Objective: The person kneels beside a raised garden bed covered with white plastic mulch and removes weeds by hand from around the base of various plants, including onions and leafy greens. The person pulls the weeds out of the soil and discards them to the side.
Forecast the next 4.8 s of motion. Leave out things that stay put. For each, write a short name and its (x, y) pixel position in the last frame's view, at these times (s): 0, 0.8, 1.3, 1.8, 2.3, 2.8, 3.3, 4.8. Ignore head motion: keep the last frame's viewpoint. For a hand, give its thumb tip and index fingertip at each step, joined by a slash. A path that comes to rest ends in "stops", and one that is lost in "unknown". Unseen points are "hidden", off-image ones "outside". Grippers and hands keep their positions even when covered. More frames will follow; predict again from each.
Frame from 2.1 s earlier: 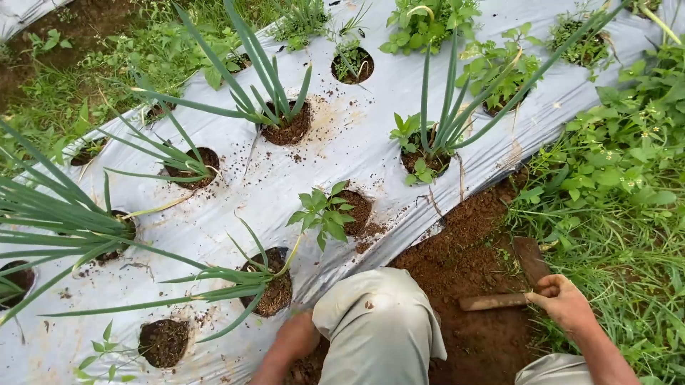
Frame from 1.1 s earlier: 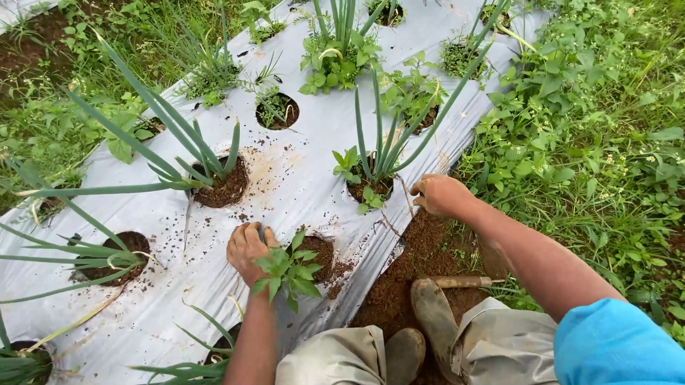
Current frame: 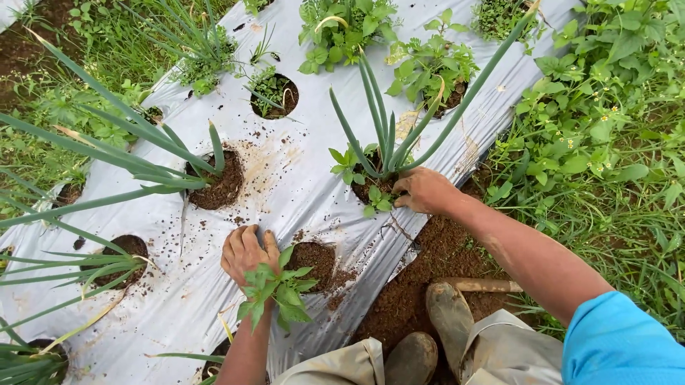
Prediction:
bunch of leafy green weeds: (347, 165) (347, 165) (347, 165) (347, 165) (347, 165) (347, 165) (347, 165) (354, 182)
right hand: (392, 202)/(395, 195) (396, 194)/(396, 190) (393, 197)/(389, 188) (378, 218)/(377, 200) (377, 203)/(379, 199) (389, 175)/(392, 169) (358, 188)/(363, 183) (353, 189)/(356, 187)

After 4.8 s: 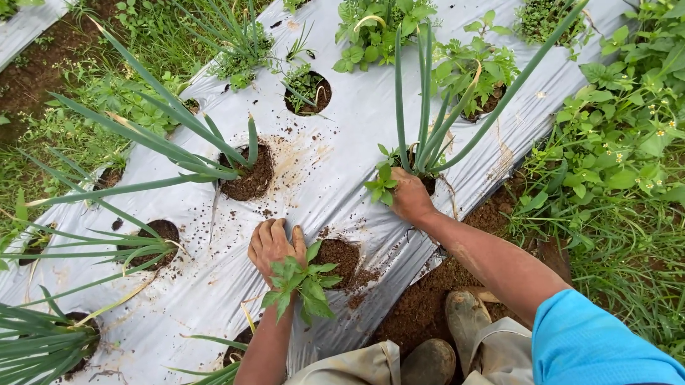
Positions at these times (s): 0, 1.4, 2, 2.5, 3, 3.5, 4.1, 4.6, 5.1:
bunch of leafy green weeds: (382, 183) (371, 158) (369, 174) (443, 195) (424, 187) (420, 189) (474, 145) (417, 152) (421, 153)
right hand: (380, 190)/(383, 187) (389, 174)/(389, 178) (394, 191)/(387, 186) (465, 193)/(450, 192) (445, 181)/(437, 173) (436, 195)/(437, 197) (455, 159)/(463, 134) (413, 154)/(408, 148) (415, 150)/(406, 149)

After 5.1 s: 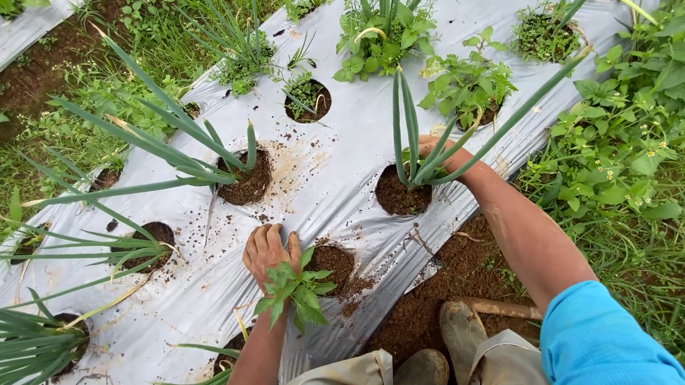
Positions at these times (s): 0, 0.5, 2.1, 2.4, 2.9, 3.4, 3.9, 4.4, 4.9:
bunch of leafy green weeds: (420, 163) (471, 165) (499, 158) (520, 140) (493, 127) (461, 113) (465, 101) (462, 95) (455, 104)
left hand: (292, 234)/(279, 227) (293, 235)/(280, 228) (293, 236)/(279, 227) (288, 221)/(274, 226) (383, 165)/(372, 145) stops
right hand: (414, 160)/(405, 158) (442, 172)/(450, 170) (487, 156)/(482, 152) (494, 141)/(498, 141) (486, 125)/(486, 115) (463, 113)/(468, 110) (467, 99)/(472, 96) (459, 101)/(464, 89) (456, 114)/(459, 98)

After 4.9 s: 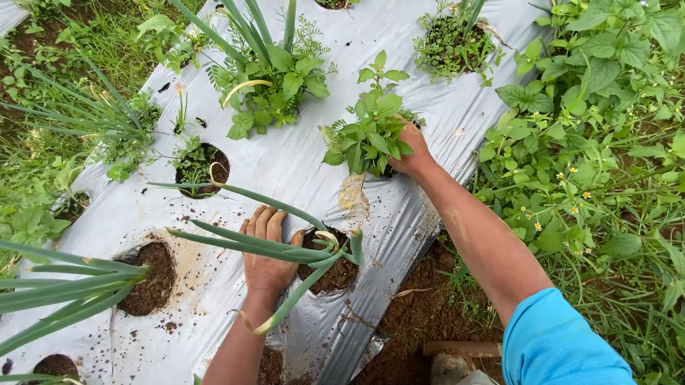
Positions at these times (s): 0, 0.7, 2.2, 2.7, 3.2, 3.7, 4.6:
bunch of leafy green weeds: (371, 139) (378, 144) (474, 121) (375, 110) (369, 124) (434, 91) (408, 104)
right hand: (375, 150)/(374, 131) (408, 146)/(399, 148) (474, 124)/(474, 128) (387, 126)/(392, 104) (400, 134)/(390, 129) (430, 121)/(430, 101) (432, 124)/(430, 115)

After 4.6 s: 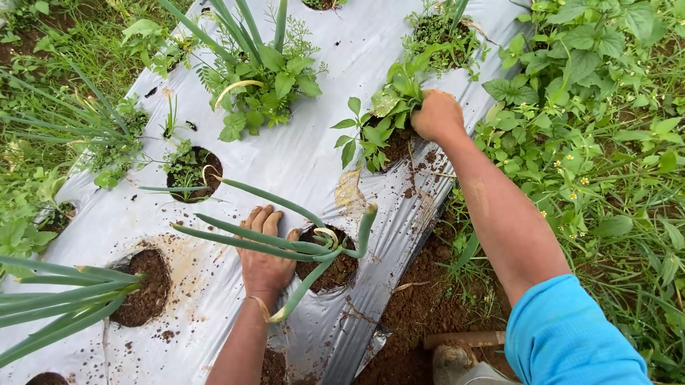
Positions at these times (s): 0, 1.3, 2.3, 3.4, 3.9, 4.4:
bunch of leafy green weeds: (398, 102) (409, 121) (383, 119) (377, 128) stops
right hand: (423, 121)/(420, 112) (419, 143)/(422, 148) (409, 127)/(411, 130) (406, 132)/(410, 138) (407, 139)/(408, 147) (411, 139)/(408, 150)

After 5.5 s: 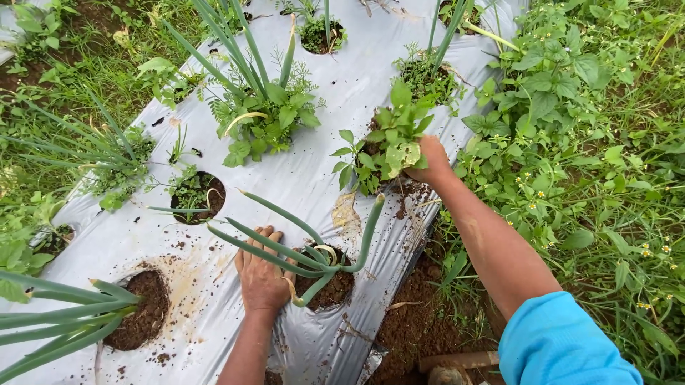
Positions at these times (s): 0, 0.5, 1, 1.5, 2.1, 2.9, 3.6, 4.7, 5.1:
bunch of leafy green weeds: (398, 134) (418, 135) (426, 193) outside outside outside outside hidden hidden
left hand: (296, 257)/(282, 238) (292, 255)/(280, 237) (290, 250)/(279, 234) outside/(286, 372) outside outside outside outside outside
right hand: (405, 165)/(412, 168) (404, 146)/(404, 156) (432, 211)/(424, 202) outside outside outside outside outside outside

